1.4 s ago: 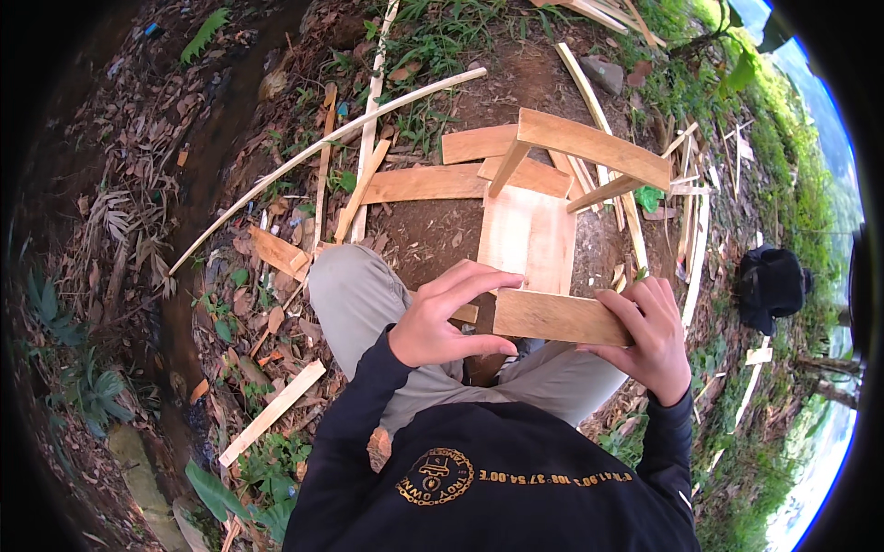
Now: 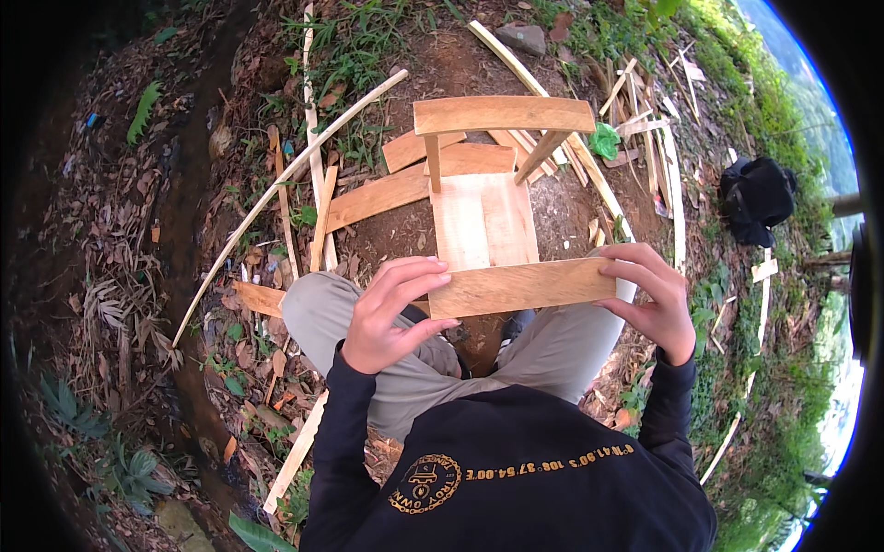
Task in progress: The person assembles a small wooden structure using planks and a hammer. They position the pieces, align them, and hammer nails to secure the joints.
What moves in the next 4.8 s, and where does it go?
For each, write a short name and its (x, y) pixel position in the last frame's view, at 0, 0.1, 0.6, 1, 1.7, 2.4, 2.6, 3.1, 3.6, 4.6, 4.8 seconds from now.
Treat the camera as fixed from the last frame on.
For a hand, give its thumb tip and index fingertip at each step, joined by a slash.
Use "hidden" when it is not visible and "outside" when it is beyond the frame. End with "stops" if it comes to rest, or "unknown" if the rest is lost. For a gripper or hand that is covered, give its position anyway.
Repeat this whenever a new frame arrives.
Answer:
short flat wooden plank: (522, 287) (522, 289) (522, 285) (540, 264) (542, 284) (523, 287) (518, 284) stops
left hand: (453, 323)/(445, 276) (453, 324)/(445, 279) (448, 317)/(451, 285) (434, 283)/(430, 256) (438, 329)/(441, 261) (458, 325)/(438, 274) (455, 324)/(433, 262) (440, 318)/(418, 259) (451, 328)/(417, 244) (435, 139)/(423, 100) (428, 140)/(416, 101)
right hand: (604, 304)/(609, 268) (603, 307)/(608, 273) (603, 305)/(609, 270) (635, 263)/(641, 248) (634, 275)/(633, 266) (597, 303)/(609, 260) (592, 302)/(604, 243) (593, 300)/(599, 251) (588, 309)/(599, 234) (572, 138)/(584, 99) (571, 138)/(582, 97)

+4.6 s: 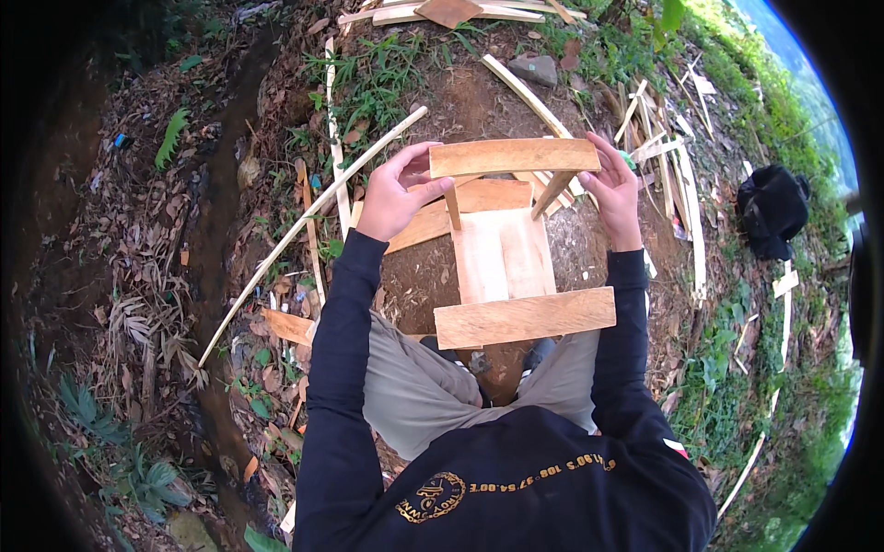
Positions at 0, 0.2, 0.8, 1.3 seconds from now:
left hand: (450, 182)/(438, 144) (444, 182)/(432, 145) (442, 186)/(428, 145) (423, 270)/(408, 260)
right hand: (580, 173)/(590, 133) (579, 173)/(588, 131) (576, 172)/(584, 131) (635, 153)/(611, 152)

